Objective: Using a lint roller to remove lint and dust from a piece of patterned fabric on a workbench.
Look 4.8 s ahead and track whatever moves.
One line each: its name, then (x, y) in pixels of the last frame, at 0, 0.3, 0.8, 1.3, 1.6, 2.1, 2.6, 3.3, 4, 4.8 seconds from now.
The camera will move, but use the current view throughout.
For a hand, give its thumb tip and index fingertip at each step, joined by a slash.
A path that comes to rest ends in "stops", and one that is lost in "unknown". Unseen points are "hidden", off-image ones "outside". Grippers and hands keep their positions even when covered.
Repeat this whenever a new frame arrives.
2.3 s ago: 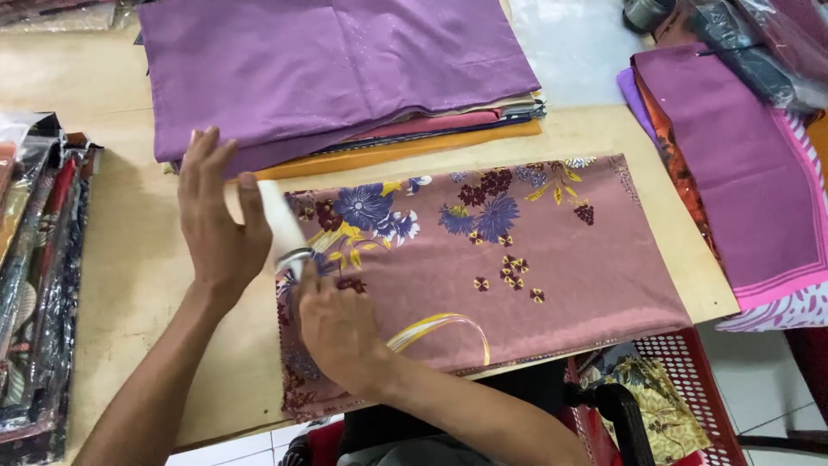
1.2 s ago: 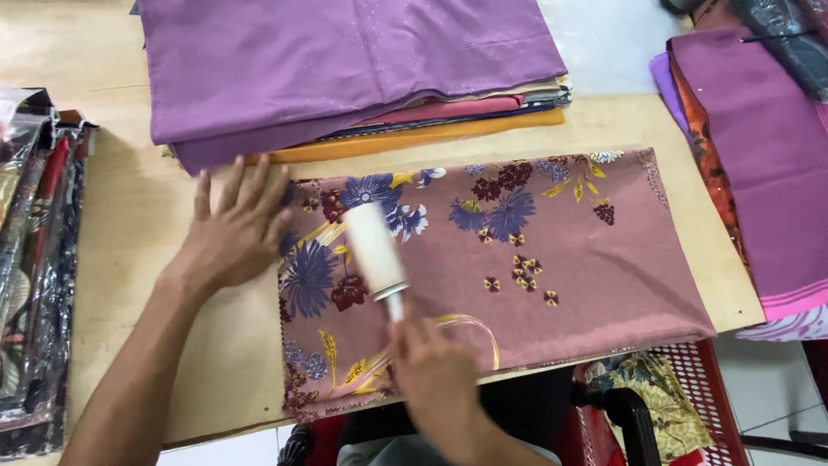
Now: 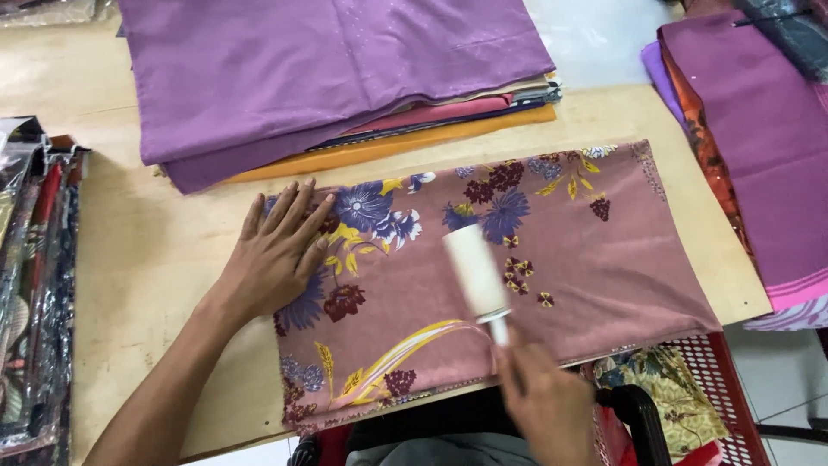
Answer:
white lint roller: (481, 287) (327, 410) (426, 346) (721, 299) (605, 267) (565, 242) (532, 231) (674, 196) (455, 234) (411, 236)
left hand: (329, 243)/(332, 193) (327, 239)/(332, 197) (377, 285)/(374, 222) (417, 334)/(428, 266) (382, 273)/(370, 215) (356, 257)/(339, 201) (357, 250)/(335, 198) (354, 247)/(336, 193) (360, 253)/(352, 199) (349, 249)/(335, 193)
right hand: (501, 355)/(508, 359) (413, 421)/(418, 387) (454, 406)/(458, 374) (716, 353)/(726, 351) (606, 345)/(612, 345) (566, 309)/(592, 335) (545, 299)/(567, 340) (674, 246)/(686, 236) (482, 293)/(493, 288) (438, 294)/(445, 268)

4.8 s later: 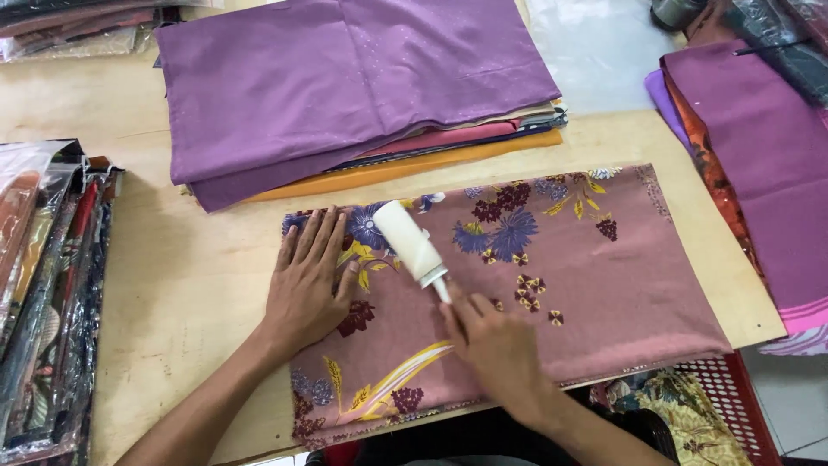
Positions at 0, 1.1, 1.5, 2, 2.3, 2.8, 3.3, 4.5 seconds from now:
white lint roller: (417, 254) (356, 271) (408, 244) (657, 198) (499, 251) (610, 228) (446, 333) (569, 325)
left hand: (357, 266)/(344, 213) (320, 249)/(334, 215) (363, 269)/(343, 209) (365, 274)/(347, 215) (357, 270)/(347, 216) (357, 269)/(347, 215) (398, 317)/(391, 252) (429, 391)/(442, 301)
right hand: (443, 311)/(449, 286) (378, 331)/(382, 289) (442, 312)/(430, 290) (660, 242)/(666, 235) (528, 338)/(518, 301) (613, 280)/(640, 325) (475, 390)/(479, 353) (586, 393)/(596, 390)

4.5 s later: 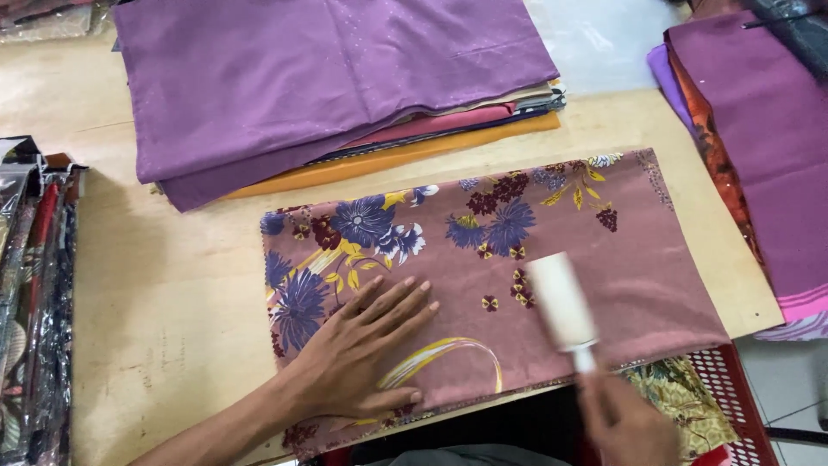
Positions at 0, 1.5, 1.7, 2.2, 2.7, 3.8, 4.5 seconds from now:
white lint roller: (567, 317) (621, 314) (549, 326) (351, 455) (593, 297) (449, 319) (526, 315)
left hand: (425, 396)/(438, 303) (359, 270)/(351, 216) (349, 264)/(338, 210) (337, 252)/(327, 203) (338, 256)/(321, 201) (283, 228)/(259, 190) (344, 262)/(341, 213)
right hand: (584, 387)/(593, 383) (622, 383)/(630, 375) (558, 392)/(566, 366) (455, 438)/(467, 429) (592, 368)/(601, 353) (473, 390)/(480, 362) (545, 388)/(547, 362)

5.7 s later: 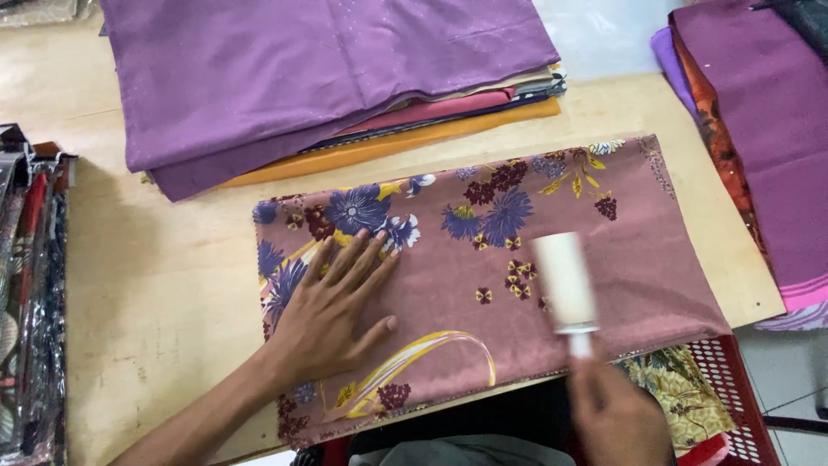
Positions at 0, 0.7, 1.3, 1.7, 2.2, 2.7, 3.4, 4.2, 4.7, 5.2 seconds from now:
white lint roller: (569, 296) (463, 352) (719, 275) (484, 303) (662, 224) (482, 227) (448, 223) (657, 158) (421, 230) (675, 167)
left hand: (400, 322)/(398, 249) (350, 261)/(334, 201) (372, 283)/(350, 220) (393, 311)/(381, 239) (365, 270)/(340, 210) (348, 264)/(331, 202) (348, 262)/(318, 195) (344, 262)/(321, 195) (339, 257)/(319, 196) (336, 257)/(315, 194)
right hand: (577, 370)/(585, 354) (503, 410)/(502, 380) (715, 336)/(723, 317) (518, 364)/(523, 342) (662, 289)/(670, 269) (500, 288)/(523, 300) (473, 288)/(490, 265) (653, 217)/(659, 217) (450, 288)/(462, 278) (667, 223)/(680, 209)

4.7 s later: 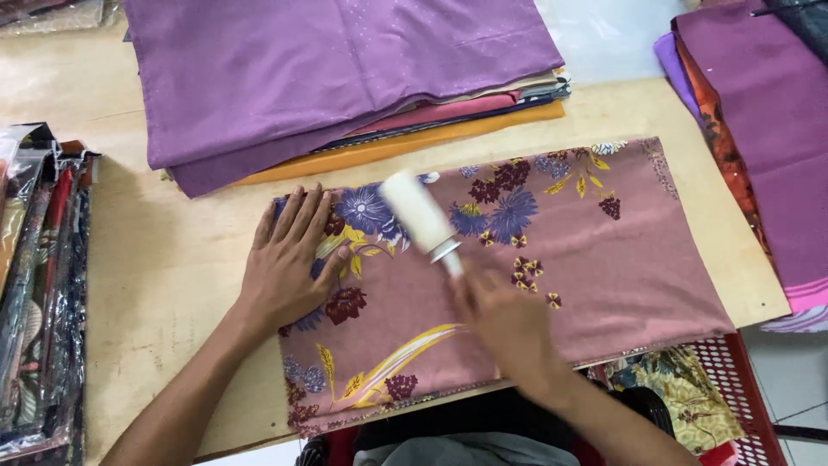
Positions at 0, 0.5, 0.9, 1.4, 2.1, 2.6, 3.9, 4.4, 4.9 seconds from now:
white lint roller: (427, 225) (676, 166) (367, 250) (484, 191) (476, 198) (502, 187) (620, 163) (404, 227) (601, 172)
left hand: (348, 250)/(329, 191) (345, 250)/(326, 190) (338, 253)/(332, 193) (367, 268)/(350, 211) (345, 243)/(320, 196) (360, 263)/(344, 203) (359, 263)/(350, 205) (346, 251)/(319, 190) (359, 261)/(346, 207)
right hand: (455, 281)/(466, 273) (668, 221)/(682, 207) (397, 313)/(397, 280) (495, 257)/(504, 245) (472, 274)/(505, 280) (509, 241)/(523, 266) (622, 210)/(634, 234) (430, 298)/(443, 287) (600, 224)/(612, 242)

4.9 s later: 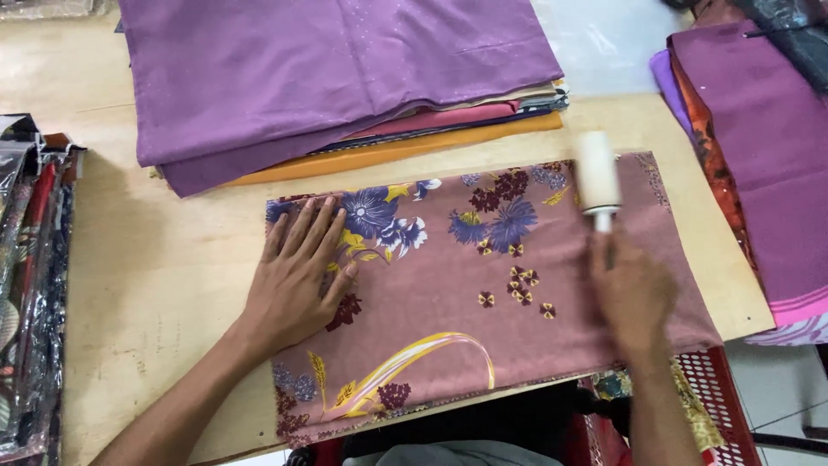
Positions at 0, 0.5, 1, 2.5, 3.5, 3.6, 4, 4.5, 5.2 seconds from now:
white lint roller: (599, 186) (441, 245) (618, 210) (418, 366) (474, 385) (529, 353) (727, 318) (510, 275) (425, 272)
left hand: (358, 268)/(346, 213) (340, 259)/(340, 209) (346, 258)/(340, 205) (370, 287)/(369, 230) (422, 389)/(428, 282) (421, 396)/(431, 286) (417, 410)/(431, 295) (369, 279)/(356, 216) (353, 257)/(337, 200)
right hand: (597, 237)/(608, 255) (476, 316)/(504, 341) (618, 262)/(630, 313) (462, 419)/(458, 387) (513, 418)/(514, 442) (555, 402)/(557, 411) (707, 372)/(727, 355) (536, 340)/(543, 325) (468, 325)/(470, 301)

